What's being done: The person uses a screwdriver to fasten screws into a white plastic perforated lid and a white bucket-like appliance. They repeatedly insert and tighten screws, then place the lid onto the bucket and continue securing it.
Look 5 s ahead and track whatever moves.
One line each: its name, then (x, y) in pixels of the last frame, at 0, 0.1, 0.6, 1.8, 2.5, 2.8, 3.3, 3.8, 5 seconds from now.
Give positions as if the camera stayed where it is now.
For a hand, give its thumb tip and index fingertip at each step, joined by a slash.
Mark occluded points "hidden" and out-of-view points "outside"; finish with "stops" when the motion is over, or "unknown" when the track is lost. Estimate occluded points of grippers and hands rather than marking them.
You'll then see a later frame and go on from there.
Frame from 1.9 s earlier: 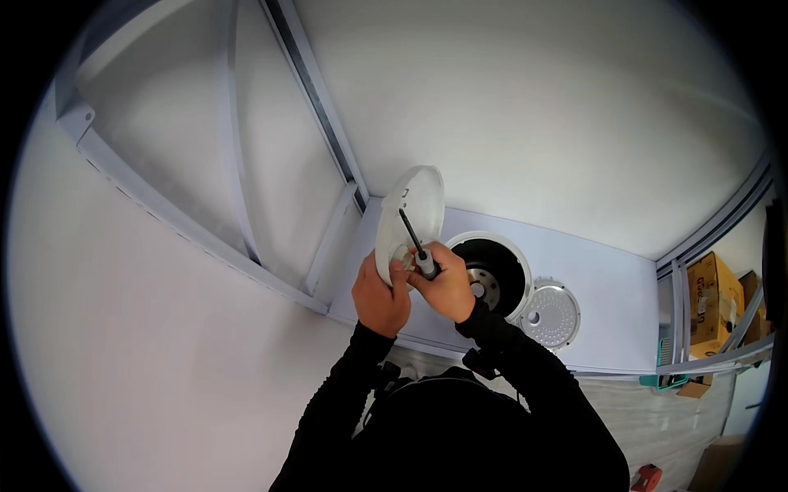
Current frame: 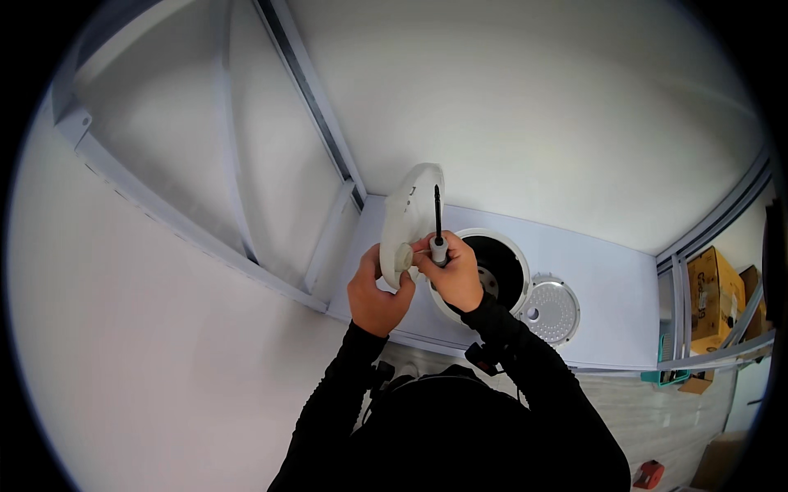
gray-handled screwdriver: (438, 242) (437, 241) (440, 246) (440, 249) (445, 251) (438, 246) (436, 253) (436, 253) (448, 257)

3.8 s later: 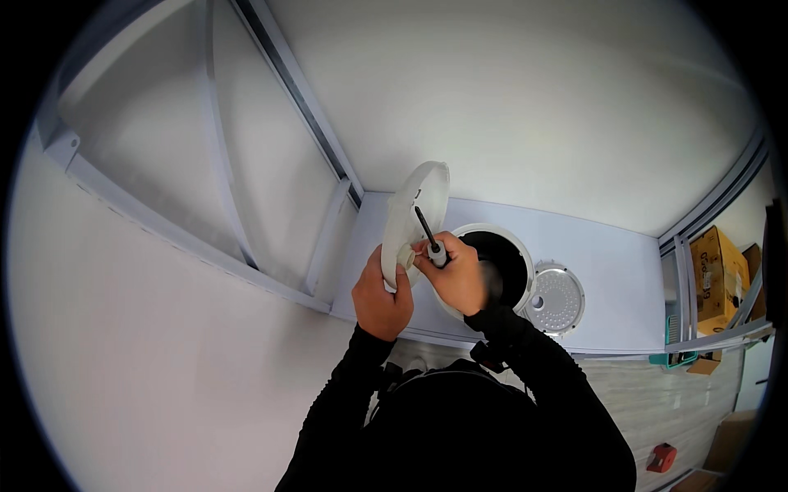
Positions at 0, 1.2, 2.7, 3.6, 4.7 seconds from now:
gray-handled screwdriver: (435, 247) (448, 250) (467, 254) (608, 266) (597, 287)
left hand: (399, 267)/(386, 245) (407, 273)/(389, 239) (419, 279)/(382, 227) (548, 320)/(554, 314) (536, 320)/(509, 297)
right hand: (416, 256)/(421, 246) (424, 254)/(430, 249) (448, 259)/(450, 251) (594, 276)/(596, 267) (584, 296)/(586, 289)

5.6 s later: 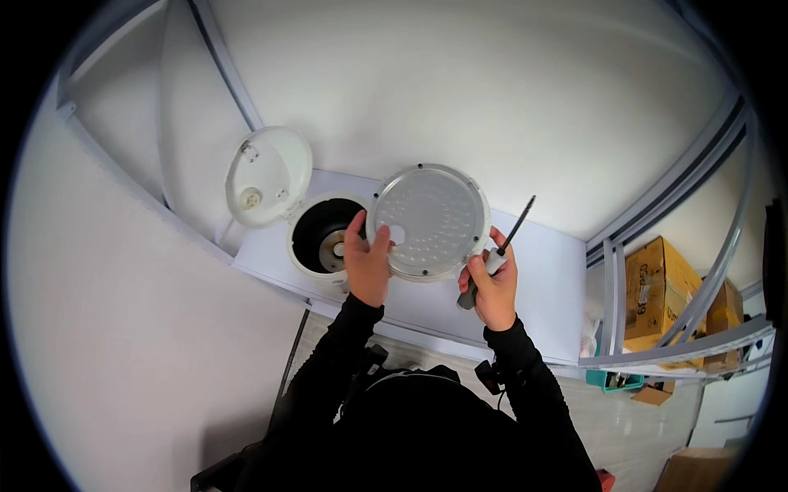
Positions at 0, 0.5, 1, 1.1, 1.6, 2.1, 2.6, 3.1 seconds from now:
gray-handled screwdriver: (499, 253) (486, 214) (445, 214) (430, 220) (363, 221) (354, 240) (371, 253) (368, 247)
round perforated inner lid: (428, 221) (407, 220) (362, 228) (353, 227) (338, 207) (325, 200) (337, 212) (330, 213)
left hand: (381, 227)/(365, 212) (351, 254)/(341, 226) (307, 260)/(308, 246) (304, 263)/(305, 250) (309, 248)/(307, 228) (303, 258)/(284, 233) (301, 245)/(296, 212) (310, 247)/(302, 212)
right hand: (472, 255)/(481, 228) (455, 218)/(458, 200) (415, 222)/(417, 195) (399, 233)/(410, 200) (324, 225)/(351, 207) (321, 239)/(355, 218) (344, 249)/(372, 231) (342, 244)/(370, 227)

